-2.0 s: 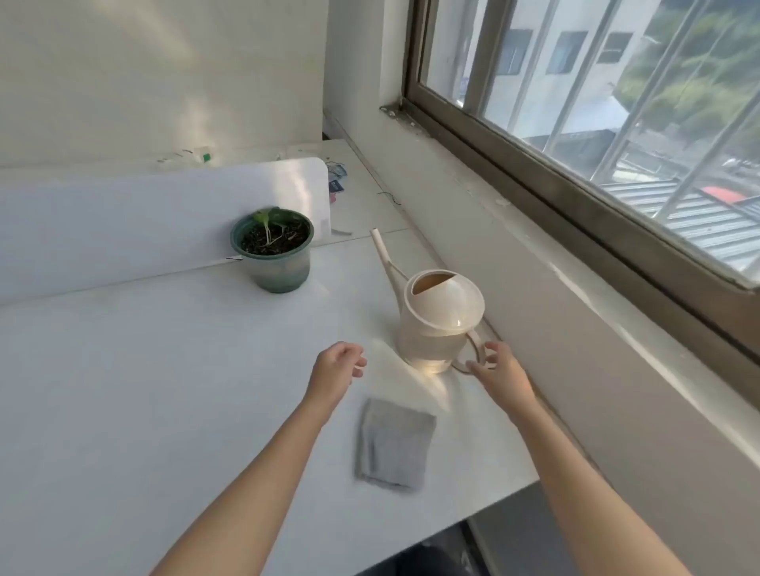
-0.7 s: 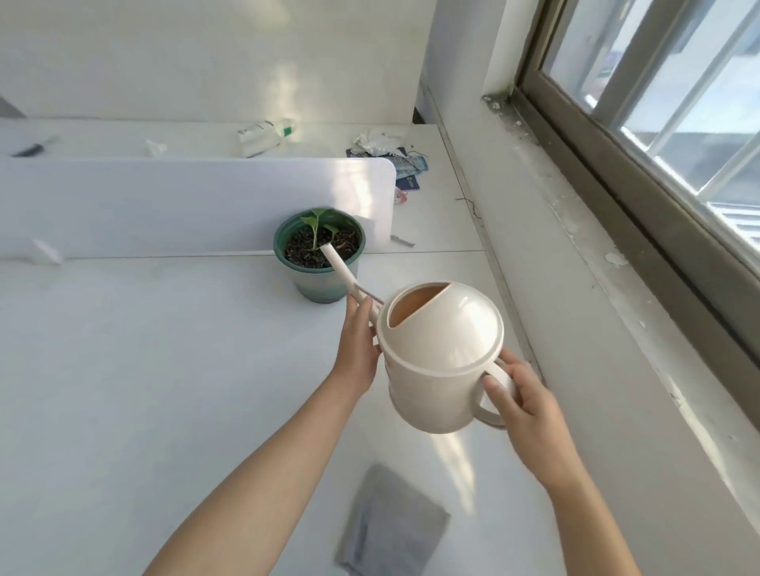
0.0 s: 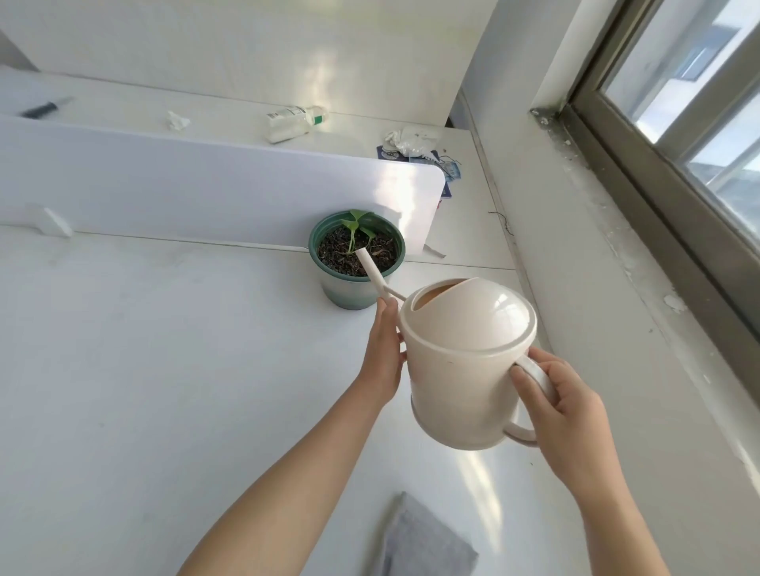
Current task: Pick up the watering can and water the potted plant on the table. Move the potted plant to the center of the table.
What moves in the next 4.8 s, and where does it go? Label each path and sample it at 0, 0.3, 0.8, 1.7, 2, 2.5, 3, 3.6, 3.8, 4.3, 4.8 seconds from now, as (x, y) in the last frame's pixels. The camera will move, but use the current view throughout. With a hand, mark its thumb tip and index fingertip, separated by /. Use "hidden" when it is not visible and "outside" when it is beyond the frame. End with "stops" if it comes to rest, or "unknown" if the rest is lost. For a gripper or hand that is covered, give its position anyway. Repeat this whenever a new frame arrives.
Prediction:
cream watering can: (465, 360) (485, 351) (483, 342) (483, 409) (463, 433) (391, 420) (302, 456) (290, 457) stops
left hand: (397, 294)/(412, 298) (413, 290)/(432, 305) (410, 280)/(433, 291) (398, 330)/(415, 331) (377, 367)/(380, 353) (289, 388)/(291, 367) (177, 442)/(184, 422) (158, 436)/(159, 417) (240, 333)/(238, 311) (309, 233)/(304, 230) (321, 253)/(304, 245)
right hand: (517, 372)/(514, 390) (538, 353)/(532, 352) (525, 347)/(532, 358) (537, 439)/(531, 446) (520, 472)/(511, 478) (451, 449)/(449, 452) (367, 483)/(366, 486) (367, 442)/(360, 425) (398, 353)/(389, 340) (393, 266)/(393, 245) (403, 254)/(405, 236)

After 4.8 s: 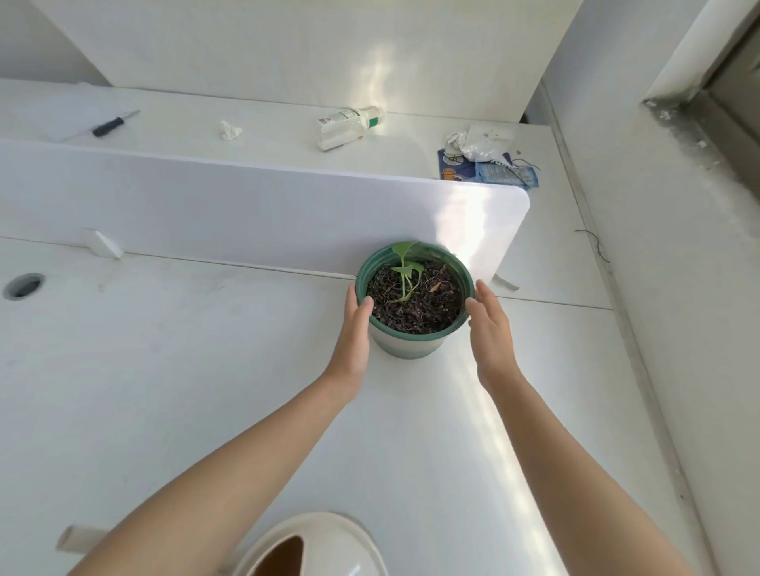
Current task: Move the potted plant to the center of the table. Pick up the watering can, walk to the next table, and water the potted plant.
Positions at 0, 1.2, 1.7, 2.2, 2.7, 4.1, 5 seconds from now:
cream watering can: (311, 549) (311, 549) (311, 549) (321, 556) outside hidden hidden
left hand: (367, 296)/(348, 281) outside (132, 575)/(145, 532) (157, 558)/(171, 527) outside unknown
right hand: (469, 300)/(471, 274) outside outside outside outside unknown

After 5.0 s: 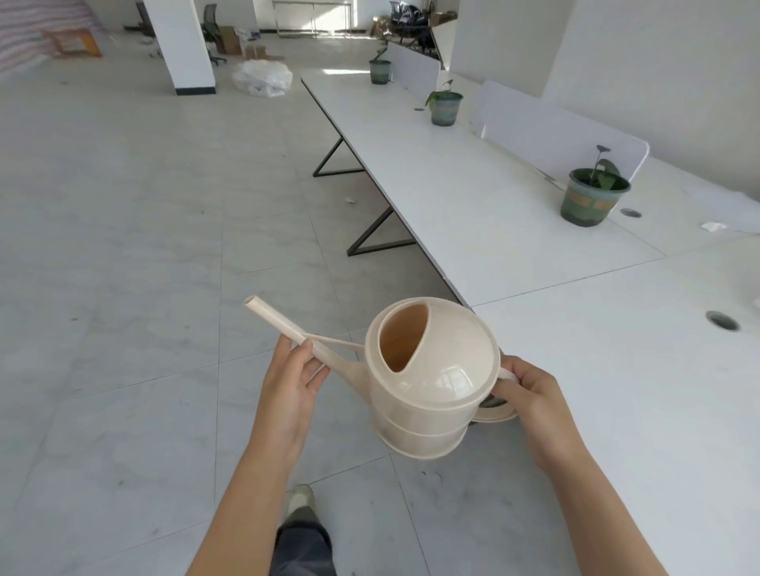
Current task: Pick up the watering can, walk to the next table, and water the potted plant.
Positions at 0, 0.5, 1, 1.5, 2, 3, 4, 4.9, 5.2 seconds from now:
cream watering can: (427, 375) (405, 252) (422, 213) (464, 189) (495, 181) (543, 182) (590, 185) (531, 198) (509, 196)
left hand: (310, 339)/(319, 325) (338, 214)/(345, 209) (375, 180)/(382, 170) (435, 158)/(435, 152) (485, 144)/(496, 147) (554, 158)/(559, 161) (598, 162)/(597, 163) (528, 161)/(534, 166) (499, 155)/(506, 158)
right hand: (485, 387)/(468, 372) (437, 265)/(432, 262) (445, 223)/(443, 220) (481, 188)/(479, 192) (500, 182)/(497, 175) (546, 157)/(537, 162) (597, 155)/(590, 159) (536, 190)/(534, 190) (517, 198)/(514, 198)

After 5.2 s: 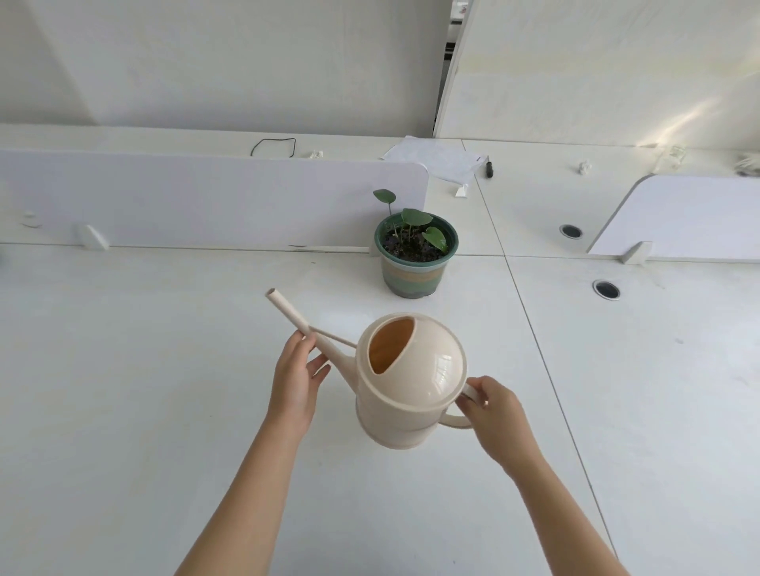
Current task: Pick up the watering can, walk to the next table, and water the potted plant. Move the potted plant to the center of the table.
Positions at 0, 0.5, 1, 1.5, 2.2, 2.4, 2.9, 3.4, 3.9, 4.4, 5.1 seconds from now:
cream watering can: (407, 379) (381, 410) (369, 412) (369, 412) (369, 412) (369, 412) (369, 412) (369, 412) (369, 412) (367, 422) outside
left hand: (312, 331)/(322, 323) (278, 379)/(288, 370) (267, 392)/(275, 386) (360, 248)/(354, 246) (377, 243)/(384, 238) (368, 229)/(387, 229) (368, 239)/(367, 239) (212, 387)/(223, 375) (261, 381)/(264, 361) (247, 398)/(251, 389) outside
right hand: (462, 392)/(460, 398) (436, 419)/(434, 419) (426, 417)/(428, 409) (462, 259)/(462, 252) (451, 226)/(445, 232) (455, 234)/(458, 234) (446, 232)/(467, 227) (446, 392)/(444, 406) (440, 429)/(430, 432) (436, 433)/(429, 442) outside

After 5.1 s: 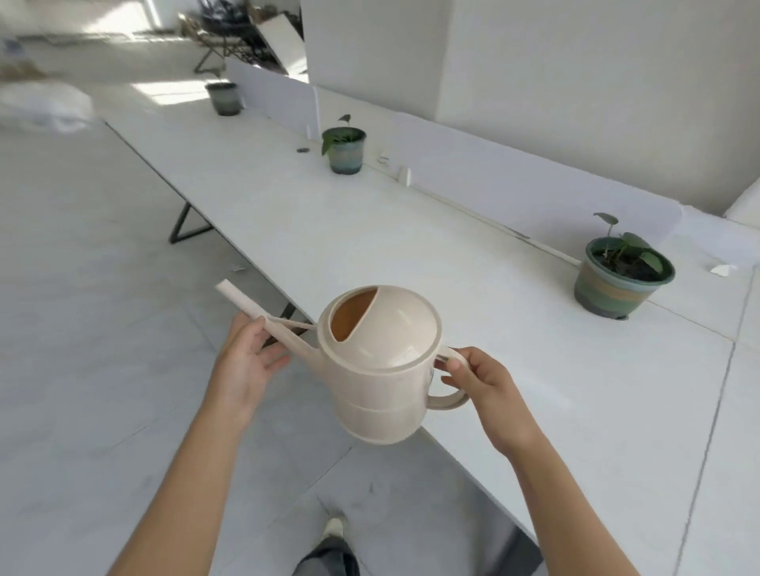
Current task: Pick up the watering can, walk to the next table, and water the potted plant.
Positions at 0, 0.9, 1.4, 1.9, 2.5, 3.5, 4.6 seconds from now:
cream watering can: (379, 362) (103, 336) (134, 280) (160, 213) (195, 175) (303, 160) (328, 154)
left hand: (265, 317)/(272, 317) outside (15, 252)/(22, 241) (69, 183)/(70, 179) (150, 134)/(159, 127) (291, 125)/(304, 127) (327, 126)/(334, 137)
right hand: (446, 361)/(433, 365) (122, 331)/(121, 322) (141, 265)/(145, 264) (179, 197)/(168, 200) (192, 158)/(189, 161) (290, 134)/(284, 138) (312, 108)/(305, 121)

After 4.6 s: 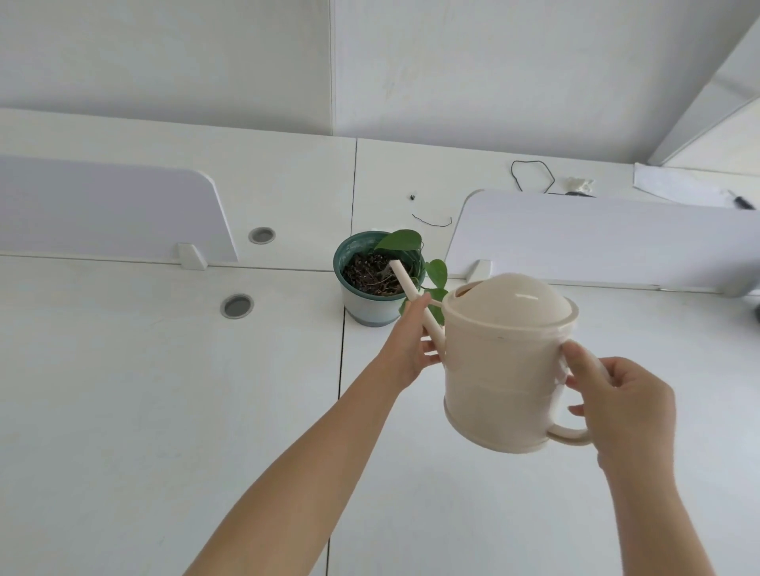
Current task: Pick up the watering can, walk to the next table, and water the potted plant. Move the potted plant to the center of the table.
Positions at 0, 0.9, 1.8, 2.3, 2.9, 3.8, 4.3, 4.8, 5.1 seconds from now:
cream watering can: (505, 362) (492, 385) (447, 464) (351, 465) (337, 471) stops
left hand: (432, 296)/(445, 305) (419, 315)/(429, 320) (356, 405)/(359, 391) (244, 440)/(249, 423) (215, 461)/(230, 457) (338, 249)/(356, 248) (333, 259)/(341, 258) (299, 289)/(300, 280) (175, 400)/(217, 390)
right hand: (567, 338)/(571, 380) (548, 373)/(551, 410) (508, 490)/(500, 499) (408, 482)/(402, 488) (419, 434)/(410, 429) (422, 284)/(415, 269) (426, 279)/(420, 267) (458, 314)/(456, 308) (462, 424)/(451, 410)

